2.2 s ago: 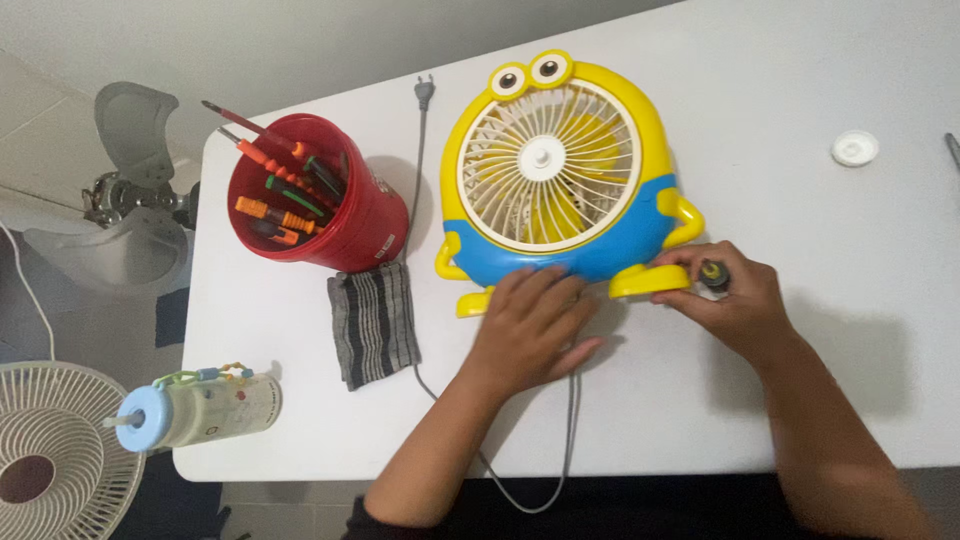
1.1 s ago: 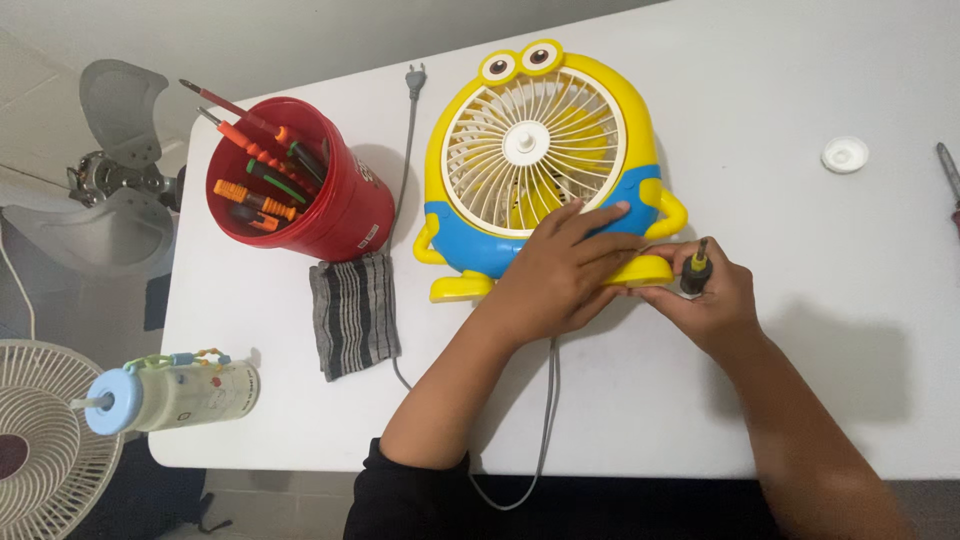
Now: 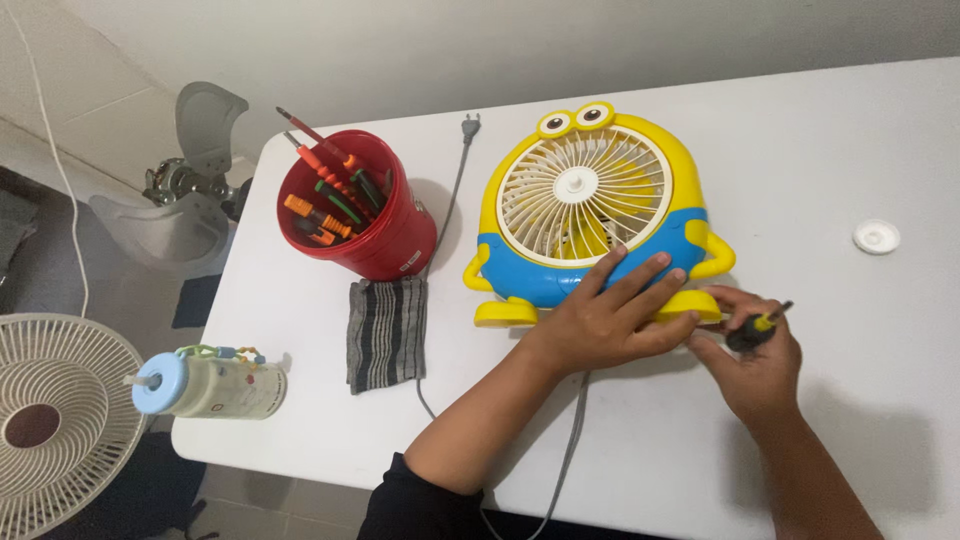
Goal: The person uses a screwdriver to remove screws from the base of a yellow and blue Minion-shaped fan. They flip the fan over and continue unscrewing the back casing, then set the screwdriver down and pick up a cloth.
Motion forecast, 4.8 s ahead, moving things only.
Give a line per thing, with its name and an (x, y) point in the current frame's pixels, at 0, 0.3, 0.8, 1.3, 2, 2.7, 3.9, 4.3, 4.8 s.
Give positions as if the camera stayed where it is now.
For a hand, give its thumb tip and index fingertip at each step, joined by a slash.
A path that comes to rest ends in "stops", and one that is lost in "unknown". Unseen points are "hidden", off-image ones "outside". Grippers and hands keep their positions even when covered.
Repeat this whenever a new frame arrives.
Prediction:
black and yellow screwdriver: (758, 327) (769, 321) (798, 338) (791, 345) (771, 348) (755, 330) (813, 331) (775, 326) (751, 308)
left hand: (673, 329)/(689, 314) (669, 321)/(674, 315) (665, 320)/(662, 316) (665, 322)/(664, 320) (659, 315)/(651, 313) (664, 313)/(647, 307) (666, 317)/(654, 317) (658, 336)/(671, 328) (581, 415)/(578, 408)
right hand: (693, 335)/(733, 321) (773, 327)/(783, 321) (790, 348)/(833, 341) (759, 345)/(837, 343) (731, 347)/(812, 350) (729, 329)/(799, 319) (805, 331)/(852, 317) (774, 303)/(793, 290) (719, 318)/(708, 305)

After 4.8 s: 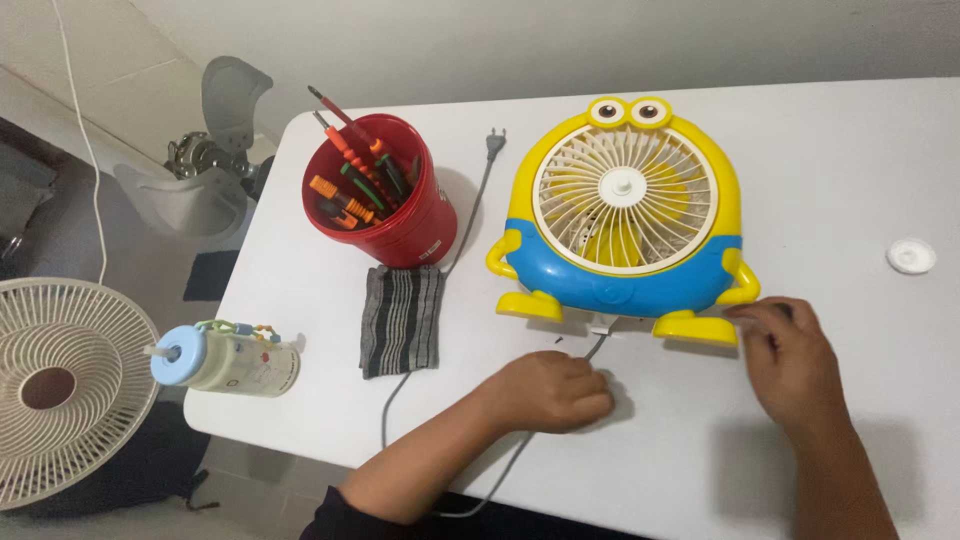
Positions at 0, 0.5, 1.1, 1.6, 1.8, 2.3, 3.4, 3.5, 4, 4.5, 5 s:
black and yellow screwdriver: (777, 314) hidden hidden hidden hidden (638, 377) (655, 386) (654, 390) (644, 396) (656, 365) (656, 359)
small dark screw: (558, 341) (558, 341) hidden hidden hidden hidden (600, 400) (601, 402) (580, 420) hidden hidden
left hand: (597, 407)/(594, 401) (522, 345)/(529, 326) (548, 358)/(557, 348) (549, 359)/(555, 352) (549, 365)/(557, 359) (580, 388)/(572, 361) (597, 400)/(585, 351) (594, 402)/(585, 352) (575, 418)/(571, 372) (385, 317)/(364, 299) (390, 327)/(372, 300)
right hand: (743, 321)/(732, 307) (648, 348)/(665, 339) (649, 342)/(658, 336) (643, 359)/(651, 351) (641, 363)/(648, 353) (610, 418)/(612, 406) (602, 414)/(612, 393) (603, 415)/(609, 395) (600, 437)/(606, 404) (619, 408)/(626, 379) (628, 407)/(623, 375)

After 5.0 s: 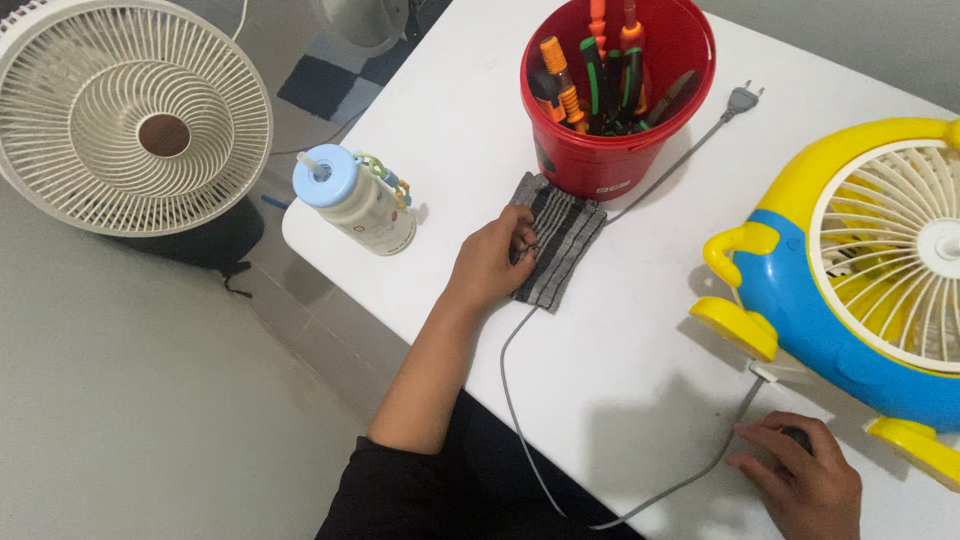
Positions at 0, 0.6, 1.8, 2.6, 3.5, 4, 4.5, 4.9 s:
yellow and blue Minion fan: (893, 273) (893, 273) (900, 291) outside (950, 318) (865, 332) (850, 352) (870, 341)
black and yellow screwdriver: (795, 440) (792, 447) (903, 519) outside hidden hidden outside outside
left hand: (531, 256)/(528, 219) (540, 254)/(534, 218) (705, 346)/(751, 316) (766, 428)/(787, 383) (722, 371)/(700, 338) (704, 349)/(702, 338) (701, 337)/(698, 340) (709, 341)/(696, 323)
right hand: (729, 463)/(742, 432) (725, 461)/(742, 436) (952, 466)/(939, 451) outside (761, 270)/(866, 274) (711, 186)/(763, 201) outside outside

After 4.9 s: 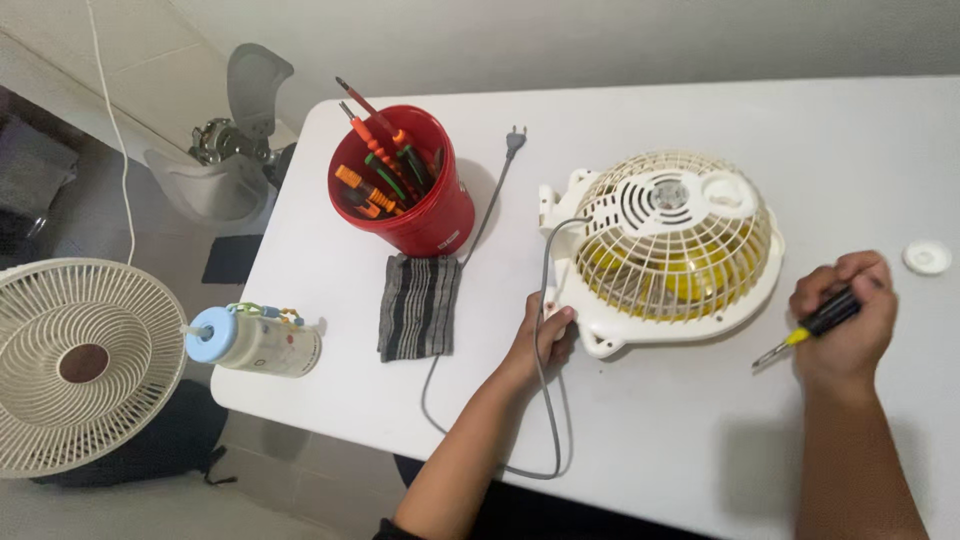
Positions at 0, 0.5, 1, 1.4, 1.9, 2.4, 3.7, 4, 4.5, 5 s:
yellow and blue Minion fan: (666, 252) (673, 250) (665, 255) (665, 259) (666, 252) (661, 252) (665, 253) (662, 252) (652, 248) (646, 245)
black and yellow screwdriver: (811, 326) (821, 298) (790, 288) (702, 328) (618, 342) (591, 337) (585, 335) (587, 337) (583, 333) (575, 340)
left hand: (569, 309)/(562, 302) (526, 287)/(523, 262) (597, 346)/(600, 308) (585, 360)/(584, 320) (584, 364)/(579, 329) (578, 357)/(578, 332) (579, 358)/(574, 338) (577, 359)/(572, 338) (574, 355)/(580, 333) (572, 356)/(580, 332)
right hand: (858, 281)/(841, 290) (871, 258)/(864, 267) (804, 287)/(831, 275) (701, 335)/(748, 306) (621, 358)/(644, 326) (587, 358)/(589, 322) (576, 358)/(587, 318) (582, 356)/(591, 325) (581, 355)/(583, 325) (576, 359)/(565, 336)

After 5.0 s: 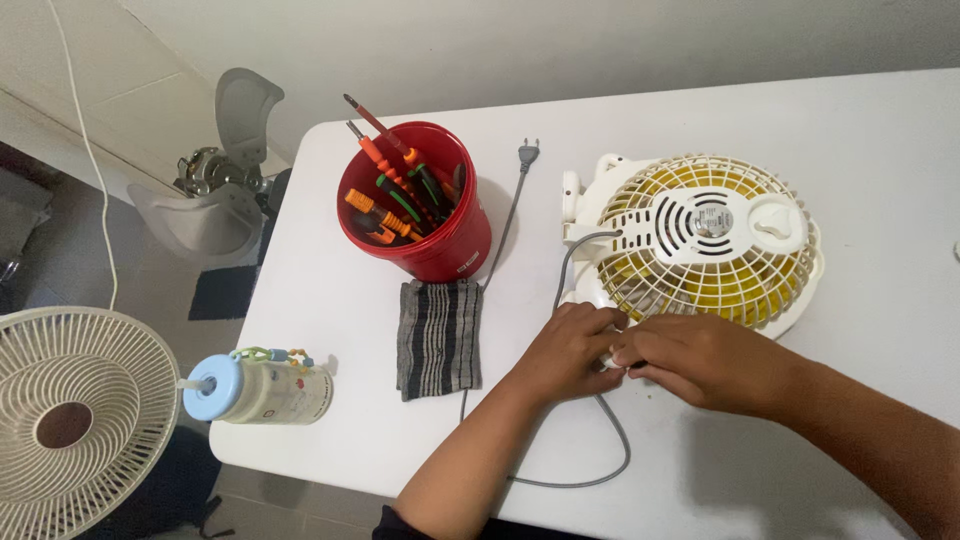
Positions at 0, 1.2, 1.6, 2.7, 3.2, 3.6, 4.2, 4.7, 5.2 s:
black and yellow screwdriver: (631, 361) (634, 348) (637, 351) (633, 339) (634, 336) (638, 350) (644, 353) (645, 350) (635, 361)
right hand: (635, 381)/(619, 357) (650, 424)/(649, 396) (639, 432)/(645, 400) (605, 359)/(629, 325) (618, 358)/(647, 325) (617, 373)/(652, 336) (632, 381)/(648, 339) (638, 379)/(651, 333) (653, 377)/(646, 352)

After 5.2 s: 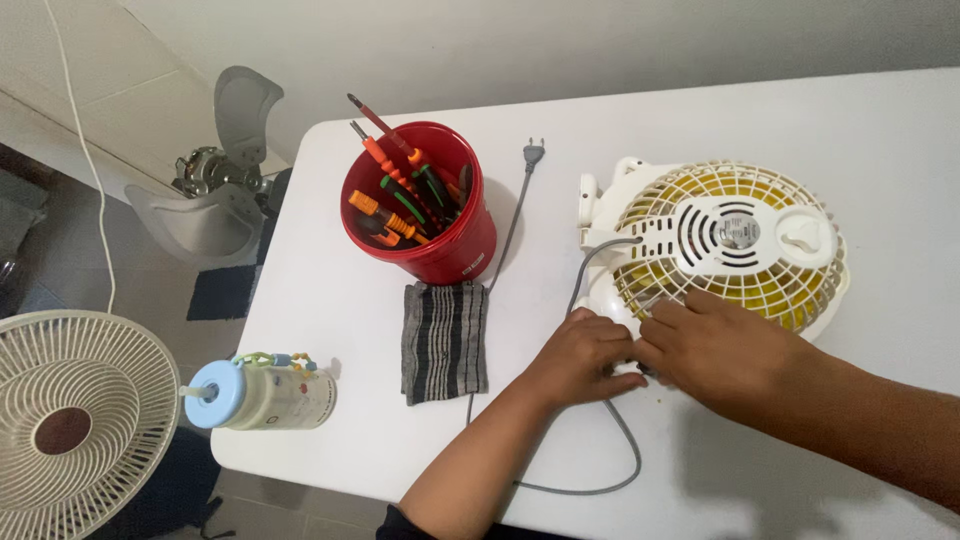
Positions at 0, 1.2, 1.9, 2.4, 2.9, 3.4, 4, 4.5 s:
left hand: (641, 387)/(639, 364) (636, 378)/(635, 367) (631, 378)/(636, 331) (636, 382)/(627, 313) stops
right hand: (663, 382)/(656, 357) (641, 385)/(660, 337) (640, 387)/(669, 353) (638, 391)/(660, 357) (640, 389)/(654, 364) (653, 372)/(658, 351) (647, 380)/(655, 359) (651, 377)/(651, 357)

